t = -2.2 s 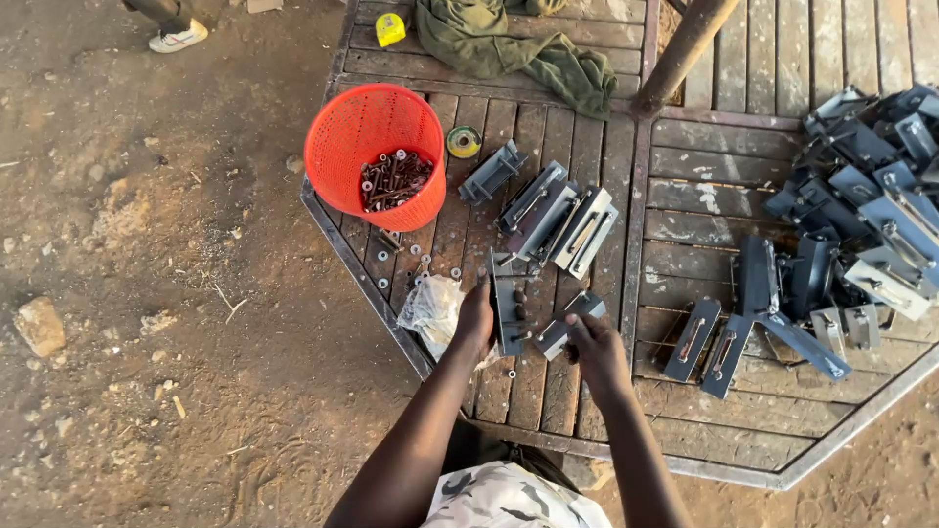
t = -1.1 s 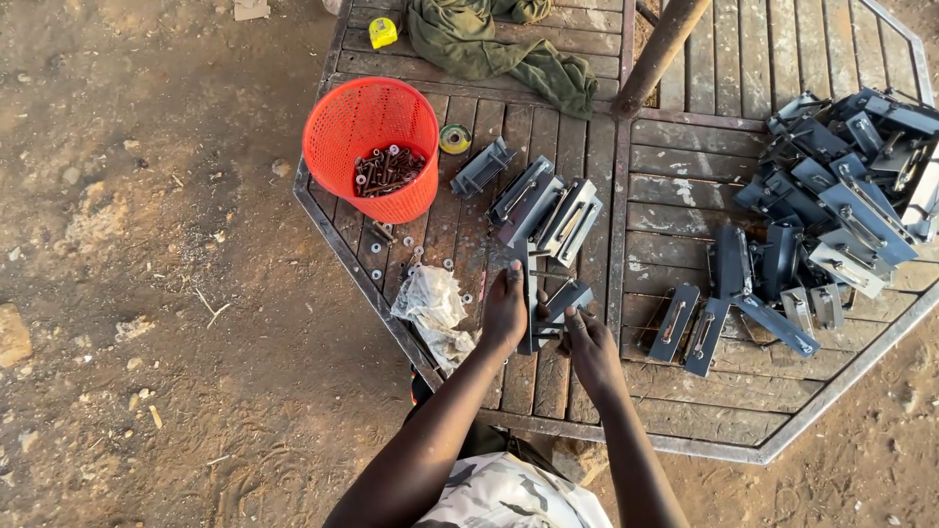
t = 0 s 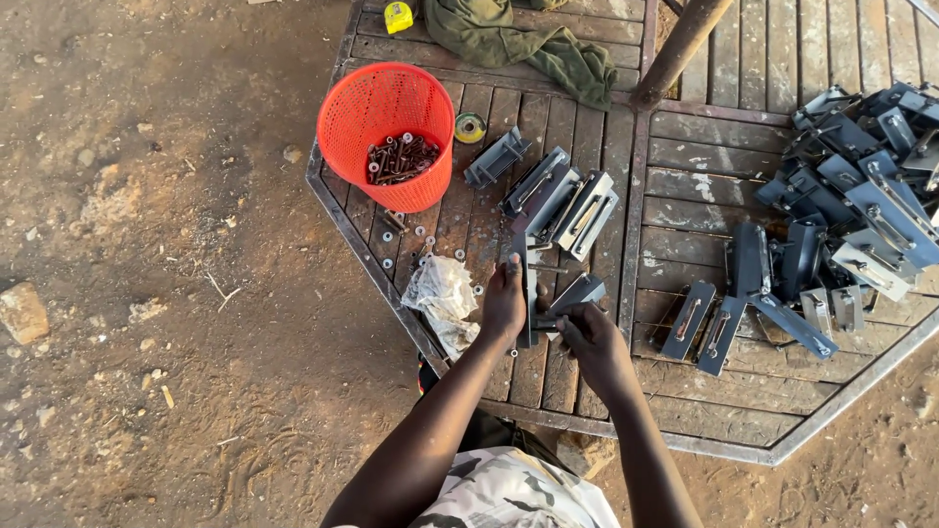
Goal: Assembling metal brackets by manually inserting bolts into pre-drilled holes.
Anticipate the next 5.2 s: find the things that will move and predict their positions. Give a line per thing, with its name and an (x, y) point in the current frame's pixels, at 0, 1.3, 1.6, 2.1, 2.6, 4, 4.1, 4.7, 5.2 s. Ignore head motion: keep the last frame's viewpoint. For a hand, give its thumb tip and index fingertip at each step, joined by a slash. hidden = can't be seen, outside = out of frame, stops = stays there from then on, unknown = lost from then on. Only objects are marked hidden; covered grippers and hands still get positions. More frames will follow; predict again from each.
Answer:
dark gray metal bracket with bolts: (525, 293) (461, 296) (488, 301) (501, 314) (505, 321) (409, 296) (381, 290) (326, 241) (354, 263)
left hand: (516, 253)/(537, 282) (444, 259)/(450, 270) (468, 270)/(484, 288) (493, 283)/(501, 301) (492, 290)/(505, 305) (392, 262)/(414, 276) (359, 257)/(387, 271) (306, 213)/(335, 231) (325, 228)/(351, 243)
right hand: (561, 325)/(560, 321) (514, 302)/(521, 300) (522, 292)/(527, 282) (543, 301)/(539, 307) (555, 305)/(541, 334) (461, 251)/(458, 277) (432, 248)/(441, 254) (423, 257)/(423, 245) (411, 251)/(414, 242)

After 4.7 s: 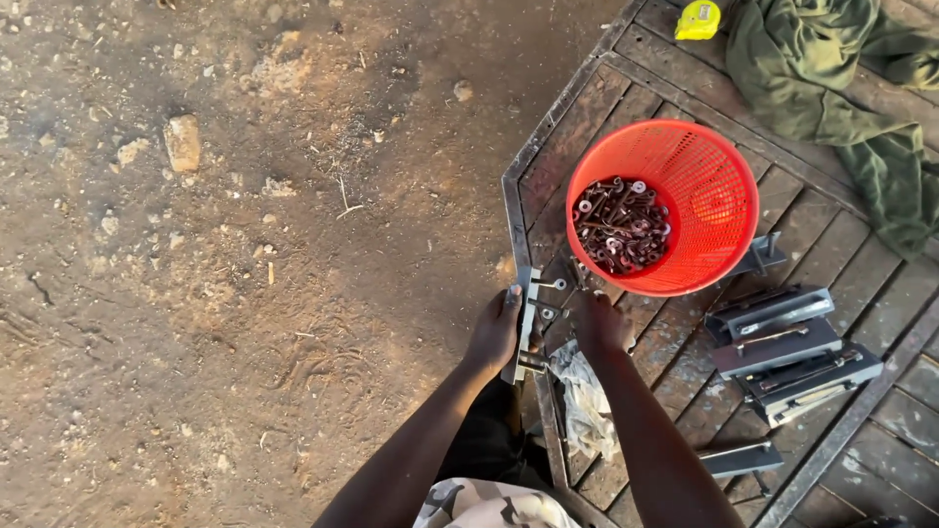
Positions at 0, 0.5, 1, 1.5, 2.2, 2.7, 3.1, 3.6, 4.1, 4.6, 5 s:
dark gray metal bracket with bolts: (527, 323) (545, 359) (607, 411) (648, 451) (655, 442) (654, 453) (656, 450) (660, 444) (655, 435) (636, 404) (574, 315)
left hand: (520, 283)/(538, 311) (538, 318)/(544, 324) (600, 375)/(611, 383) (620, 430)/(632, 402) (671, 440)/(648, 407) (658, 460)/(642, 431) (665, 468)/(646, 426) (667, 462)/(648, 423) (656, 449)/(640, 414) (645, 421)/(632, 391) (583, 325)/(567, 299)
right hand: (582, 322)/(588, 308) (605, 364)/(611, 352) (645, 460)/(653, 446) (692, 514)/(709, 507) outside outside outside outside outside/(703, 503) (663, 476)/(685, 493) (658, 341)/(668, 349)

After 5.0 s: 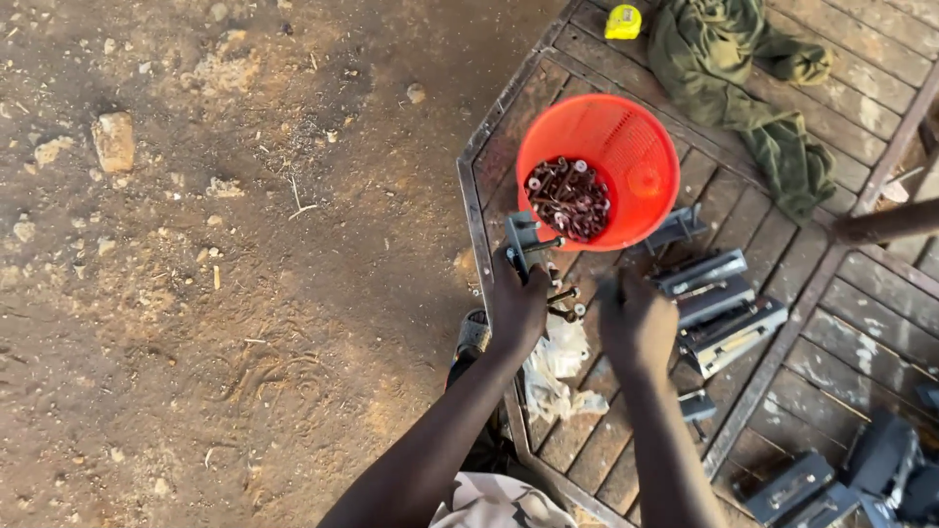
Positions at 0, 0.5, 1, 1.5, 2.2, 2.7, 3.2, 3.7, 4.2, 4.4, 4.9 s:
dark gray metal bracket with bolts: (531, 264) (492, 170) (501, 197) (494, 239) (482, 223) (558, 263) (666, 364) (721, 433) (744, 472) (752, 484) (751, 485)
left hand: (540, 271)/(525, 251) (511, 164)/(502, 152) (479, 157)/(483, 166) (470, 203)/(486, 206) (453, 184)/(473, 202) (546, 203)/(546, 216) (692, 318)/(688, 337) (769, 402)/(734, 408) (798, 443)/(760, 449) (810, 456)/(770, 461) (797, 458)/(758, 455)
right hand: (606, 285)/(615, 292) (556, 163)/(568, 179) (563, 168)/(563, 178) (546, 183)/(546, 179) (546, 196)/(550, 198) (614, 175)/(621, 176) (723, 339)/(735, 330) (780, 407)/(785, 415) (824, 478)/(832, 456) (828, 489)/(832, 472) (812, 480)/(819, 468)

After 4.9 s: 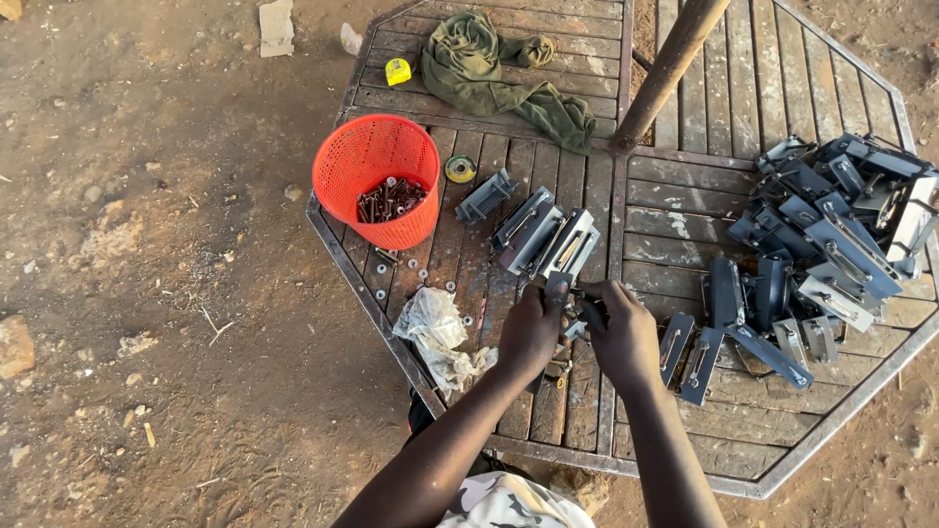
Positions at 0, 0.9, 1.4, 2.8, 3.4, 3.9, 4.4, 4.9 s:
dark gray metal bracket with bolts: (553, 326) (568, 335) (573, 318) (580, 320) (582, 330) (574, 333) (573, 358) (706, 318)
left hand: (561, 284)/(556, 304) (585, 297)/(575, 322) (584, 294)/(565, 304) (592, 299)/(572, 306) (599, 319)/(575, 316) (589, 311)/(572, 313) (592, 338)/(579, 339) (500, 319)/(493, 332)
right hand: (586, 298)/(587, 288) (609, 288)/(612, 304) (604, 292)/(597, 317) (603, 306)/(604, 325) (620, 312)/(604, 339) (603, 327)/(585, 348) (563, 370)/(589, 355) (698, 328)/(713, 327)

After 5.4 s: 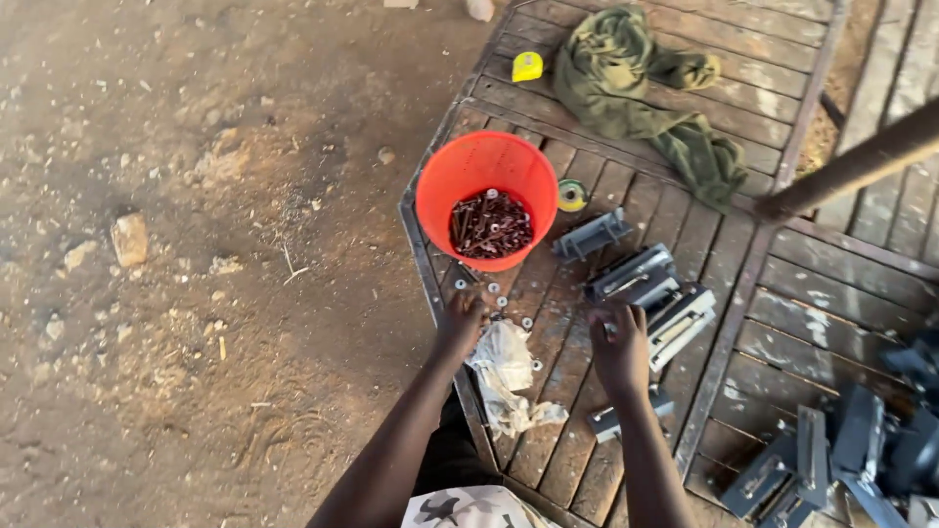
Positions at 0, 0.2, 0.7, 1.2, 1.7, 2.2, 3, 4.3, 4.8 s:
handful of nuts and washers: hidden hidden hidden hidden hidden hidden (490, 206) (470, 193) (476, 199)
left hand: (483, 297)/(484, 296) (437, 251)/(431, 247) (440, 177)/(433, 171) (432, 180)/(432, 173) (436, 180)/(435, 173) (430, 159)/(428, 147) (468, 180)/(482, 191) (461, 170)/(483, 169) (466, 177)/(485, 180)
right hand: (592, 318)/(598, 310) (545, 243)/(546, 236) (515, 207)/(508, 200) (505, 231)/(516, 234) (470, 263)/(489, 268) (463, 206)/(465, 211) (490, 225)/(495, 210) (499, 189)/(494, 174) (483, 197)/(482, 183)

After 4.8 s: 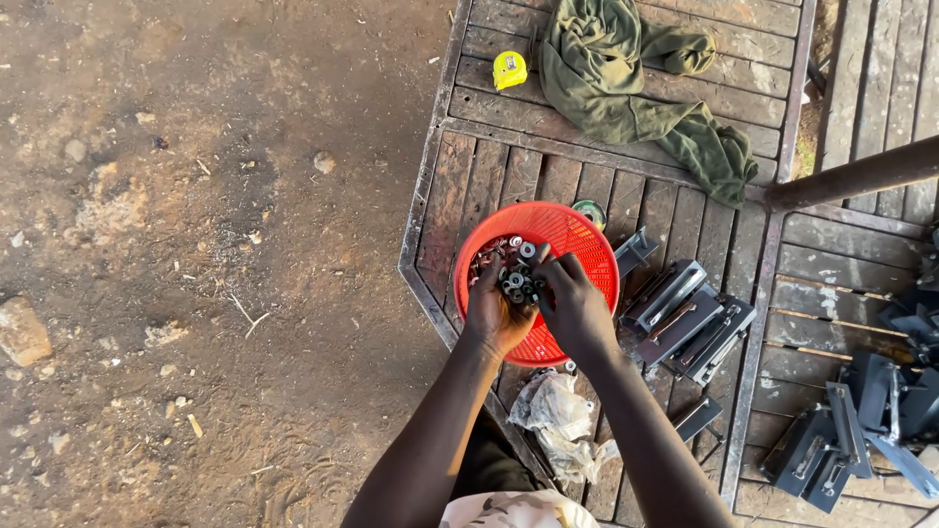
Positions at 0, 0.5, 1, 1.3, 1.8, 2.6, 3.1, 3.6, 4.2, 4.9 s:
handful of nuts and washers: (518, 280) (520, 280) (526, 281) (528, 282) (528, 291) (527, 287) (526, 285) (531, 286) (536, 283) (541, 285)
left hand: (499, 257)/(522, 255) (512, 256)/(528, 257) (521, 252)/(539, 251) (524, 266)/(535, 257) (525, 271)/(536, 258) (506, 251)/(542, 249) (510, 252)/(544, 249) (531, 273)/(539, 253) (515, 256)/(540, 248) (531, 267)/(545, 250)
right hand: (538, 291)/(534, 275) (528, 293)/(528, 278) (573, 272)/(565, 266) (551, 271)/(548, 268) (538, 277)/(537, 258) (551, 300)/(554, 283) (581, 284)/(566, 286) (517, 297)/(538, 281) (567, 289)/(566, 278) (576, 279)/(571, 270)

